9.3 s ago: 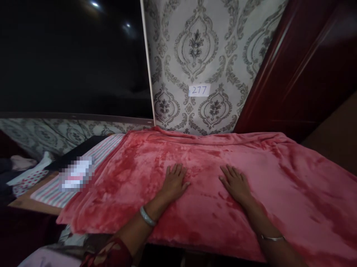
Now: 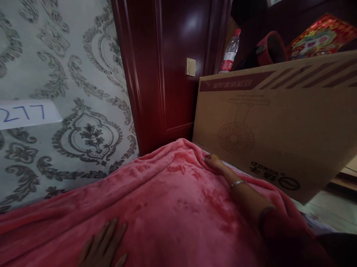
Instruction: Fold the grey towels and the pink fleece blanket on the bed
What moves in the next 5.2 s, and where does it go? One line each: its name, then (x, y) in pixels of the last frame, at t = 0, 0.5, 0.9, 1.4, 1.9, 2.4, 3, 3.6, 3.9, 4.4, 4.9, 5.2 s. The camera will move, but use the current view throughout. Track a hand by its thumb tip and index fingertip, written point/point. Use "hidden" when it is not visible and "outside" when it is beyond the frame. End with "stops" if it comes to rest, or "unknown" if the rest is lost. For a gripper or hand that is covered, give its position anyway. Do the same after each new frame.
pink fleece blanket: (142, 217) (143, 220) (144, 226) (136, 250) (136, 250) (136, 250) outside outside outside outside outside outside
right hand: (204, 159)/(203, 159) (213, 146)/(211, 144) (210, 155)/(209, 151) (174, 180)/(169, 169) (158, 207)/(158, 197) (130, 256)/(129, 242) (108, 263)/(107, 266) (108, 255)/(110, 261) (105, 260)/(108, 263) (104, 260)/(107, 263) stops

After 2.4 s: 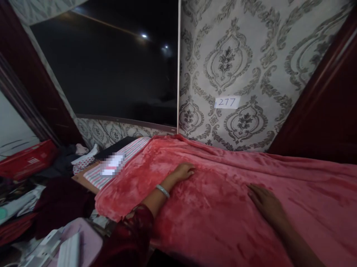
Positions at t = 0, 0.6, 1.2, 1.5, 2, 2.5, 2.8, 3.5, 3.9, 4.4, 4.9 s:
pink fleece blanket: (234, 194) (228, 201) (230, 200) (229, 200) (221, 197) (214, 194) (211, 193) (216, 195) (219, 194) (220, 192) (223, 190)
left hand: (192, 173)/(195, 170) (182, 165)/(183, 166) (182, 161)/(182, 163) (181, 161)/(182, 163) (181, 159)/(182, 162) (182, 159)/(182, 161) (182, 158)/(182, 160) (183, 159)/(185, 162) (182, 160)/(181, 162) (176, 157)/(176, 162) (156, 159)/(163, 158)
right hand: (249, 192)/(245, 187) (238, 183)/(235, 184) (242, 179)/(241, 182) (241, 179)/(241, 182) (242, 179)/(241, 181) (242, 180)/(241, 182) (241, 180)/(240, 181) (240, 178)/(241, 182) (241, 179)/(242, 181) (240, 179)/(240, 183) (240, 182)/(240, 185)

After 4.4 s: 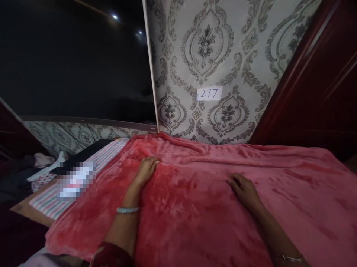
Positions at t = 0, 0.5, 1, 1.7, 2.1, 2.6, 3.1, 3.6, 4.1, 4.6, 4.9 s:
left hand: (157, 162)/(158, 167) (135, 167)/(142, 164) (132, 172)/(138, 167) (129, 165)/(132, 167) (126, 160)/(130, 160) (118, 157)/(117, 160) (121, 164)/(123, 162) (117, 163)/(119, 161) (115, 167)/(118, 163) (113, 155)/(110, 158) (113, 153)/(109, 157)

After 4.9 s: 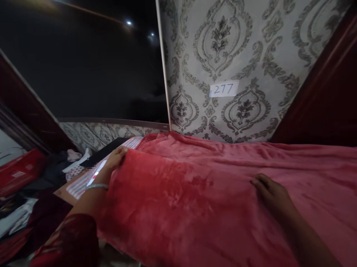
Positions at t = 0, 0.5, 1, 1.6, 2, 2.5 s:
pink fleece blanket: (223, 189) (222, 193) (219, 189) (231, 177) (232, 175) (232, 172)
left hand: (130, 149)/(127, 153) (136, 154)/(134, 157) (199, 161)/(199, 156) (234, 174)/(230, 174) (236, 176)/(231, 174) (232, 176)/(228, 173)
right hand: (251, 179)/(251, 183) (246, 181)/(247, 186) (247, 177)/(247, 180) (317, 176)/(305, 171) outside outside

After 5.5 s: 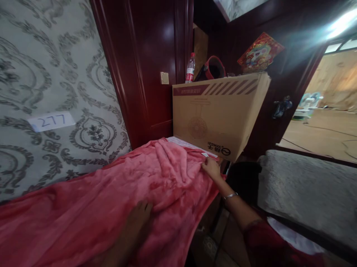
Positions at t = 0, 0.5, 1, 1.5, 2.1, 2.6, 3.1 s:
pink fleece blanket: (109, 215) (104, 218) (104, 219) (106, 219) (106, 220) (102, 229) (95, 237)
left hand: (154, 207)/(151, 200) (151, 215)/(154, 213) (148, 212)/(151, 210) (146, 207)/(148, 208) (145, 207)/(148, 209) (146, 200)/(150, 202) (154, 207)/(159, 208)
right hand: (203, 162)/(203, 162) (188, 162)/(191, 163) (200, 148)/(196, 146) (204, 157)/(198, 156) (206, 160)/(201, 158) (199, 140)/(198, 140) (202, 156)/(201, 148)

